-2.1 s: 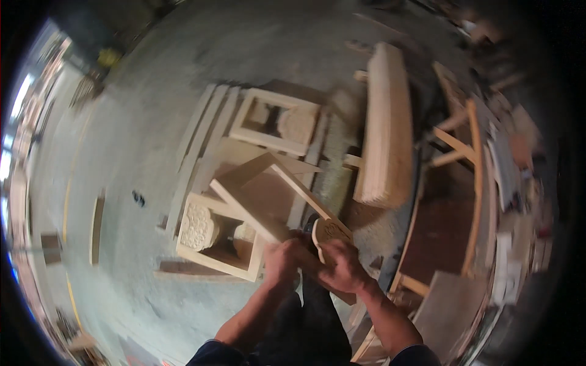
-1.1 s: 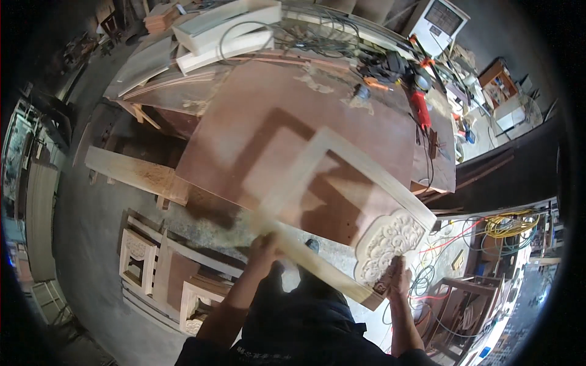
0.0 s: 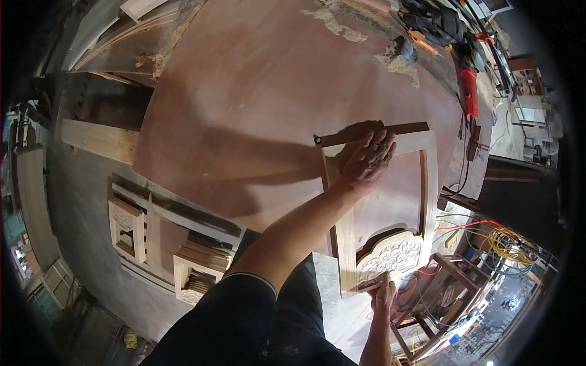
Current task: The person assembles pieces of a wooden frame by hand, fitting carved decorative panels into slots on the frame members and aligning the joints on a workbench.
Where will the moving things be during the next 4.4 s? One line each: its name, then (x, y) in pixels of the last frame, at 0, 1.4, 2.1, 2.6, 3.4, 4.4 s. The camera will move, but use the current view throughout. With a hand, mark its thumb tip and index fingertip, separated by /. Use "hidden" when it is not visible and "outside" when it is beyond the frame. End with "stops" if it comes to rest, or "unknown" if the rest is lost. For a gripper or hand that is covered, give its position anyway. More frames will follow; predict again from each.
wooden frame with carved panel: (381, 210) (365, 194) (342, 212) (338, 223) (338, 224) (299, 208)
left hand: (386, 159)/(393, 140) (356, 164)/(355, 137) (310, 212)/(295, 183) (308, 223)/(292, 189) (314, 189)/(310, 157) (225, 171)/(213, 147)
right hand: (388, 272)/(380, 277) (388, 264)/(378, 271) (386, 267)/(383, 275) (386, 272)/(386, 279) (386, 271)/(390, 277) (362, 215)/(383, 197)

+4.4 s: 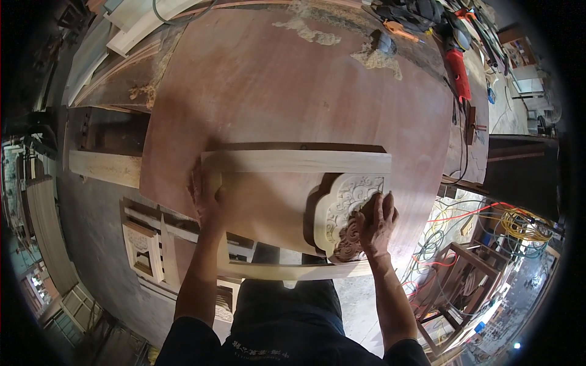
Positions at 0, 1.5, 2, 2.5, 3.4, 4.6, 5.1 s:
wooden frame with carved panel: (296, 215) (261, 231) (258, 227) (251, 204) (218, 196) (321, 236) (333, 236)
left hand: (223, 188)/(209, 166) (185, 250)/(167, 240) (186, 245)/(168, 237) (186, 235)/(158, 225) (164, 206)/(148, 195) (286, 199)/(264, 167) (305, 203)/(284, 167)
right hand: (361, 215)/(380, 194) (297, 227)/(311, 192) (303, 215)/(315, 186) (283, 178)/(287, 147) (216, 142)/(218, 119) (381, 250)/(403, 236) (398, 257)/(412, 246)

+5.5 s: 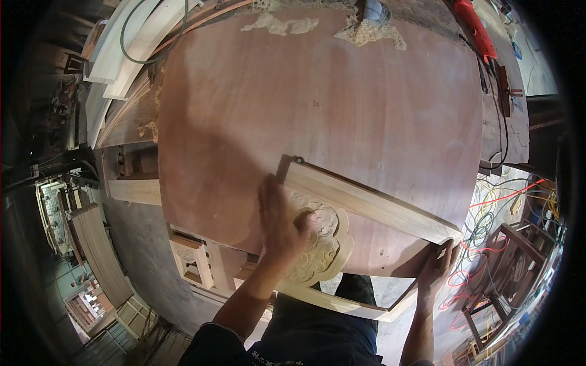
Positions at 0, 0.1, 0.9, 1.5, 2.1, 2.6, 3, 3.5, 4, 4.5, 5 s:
wooden frame with carved panel: (353, 247) (353, 247) (311, 230) (268, 234) (271, 252) (316, 306) (405, 292) (416, 213) (411, 207) (410, 207) (406, 206)
left hand: (307, 213)/(279, 182) (305, 212)/(277, 182) (244, 193)/(239, 186) (206, 233)/(185, 224) (214, 269)/(204, 261) (151, 272)/(166, 253) (324, 278)/(351, 231) (415, 194)/(396, 142) (413, 168)/(394, 117) (409, 163)/(391, 114) (402, 167)/(379, 114)
right hand: (437, 254)/(453, 239) (438, 250)/(452, 236) (400, 206)/(412, 184) (326, 197)/(322, 168) (303, 208)/(288, 188) (518, 272)/(507, 252) (473, 327)/(479, 301) (436, 278)/(442, 271) (432, 272)/(433, 271) (430, 270)/(430, 270) (429, 270)/(436, 262)

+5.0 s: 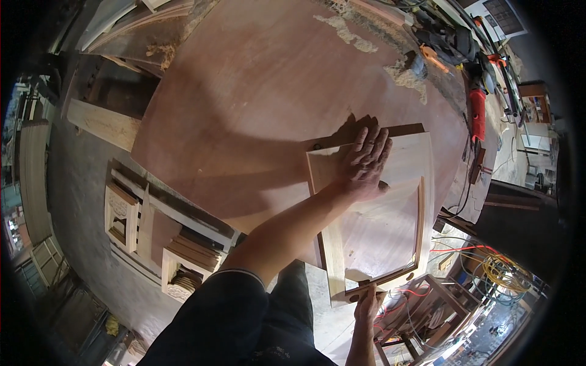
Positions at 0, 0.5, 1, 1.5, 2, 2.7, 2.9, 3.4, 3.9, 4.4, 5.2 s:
wooden frame with carved panel: (374, 221) (360, 214) (343, 219) (338, 232) (336, 235) (322, 218) (306, 217) (269, 217) (258, 229) (260, 231) (260, 224)
left hand: (388, 187)/(389, 140) (366, 186)/(356, 138) (330, 209)/(306, 165) (316, 245)/(287, 208) (315, 246)/(283, 212) (279, 227)/(239, 196) (260, 225)/(217, 197) (219, 245)/(182, 223) (215, 267)/(181, 251) stops
right hand: (374, 285)/(378, 280) (377, 280)/(393, 278) (386, 275)/(405, 271) (392, 277)/(397, 279) (391, 278)/(398, 278) (388, 244)/(410, 231) (380, 233)/(402, 217) (350, 218)/(368, 193) (329, 222)/(342, 193) (326, 223)/(341, 193) (325, 211)/(337, 182)

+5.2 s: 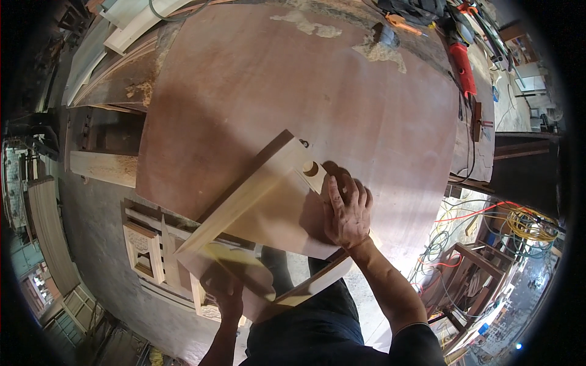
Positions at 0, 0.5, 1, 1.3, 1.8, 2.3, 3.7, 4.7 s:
wooden frame with carved panel: (270, 231) (274, 215) (252, 214) (236, 218) (235, 215) (283, 228) (346, 232) (345, 234)
left hand: (240, 284)/(203, 274) (209, 250)/(177, 238) (196, 253)/(180, 247) (192, 259)/(182, 254) (236, 297)/(233, 289) (209, 190)/(191, 163) (301, 185)/(302, 154) (305, 186)/(309, 154)
right hand: (329, 205)/(332, 174) (306, 170)/(301, 141) (250, 149)/(243, 124) (229, 151)/(220, 132) (190, 173)/(185, 155) (326, 233)/(346, 205) unknown

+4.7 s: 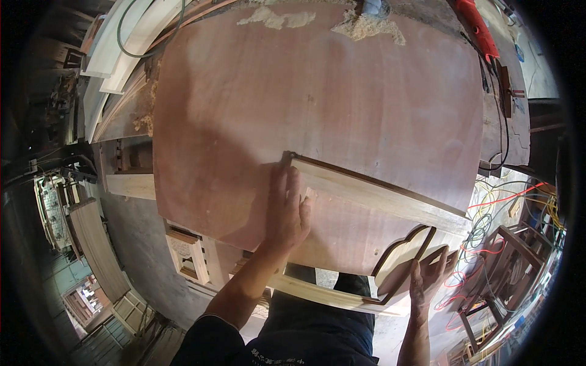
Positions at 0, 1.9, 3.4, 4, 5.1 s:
wooden frame with carved panel: (353, 245) (283, 227) (225, 315) (184, 320) (184, 267)
left hand: (303, 198)/(298, 166) (218, 223)/(198, 211) (202, 360)/(204, 353) (175, 322)/(166, 316) (278, 289)/(292, 296)
right hand: (418, 262)/(449, 246) (344, 211)/(361, 177) (232, 227)/(225, 211) (210, 328)/(199, 314) (175, 256)/(177, 256)

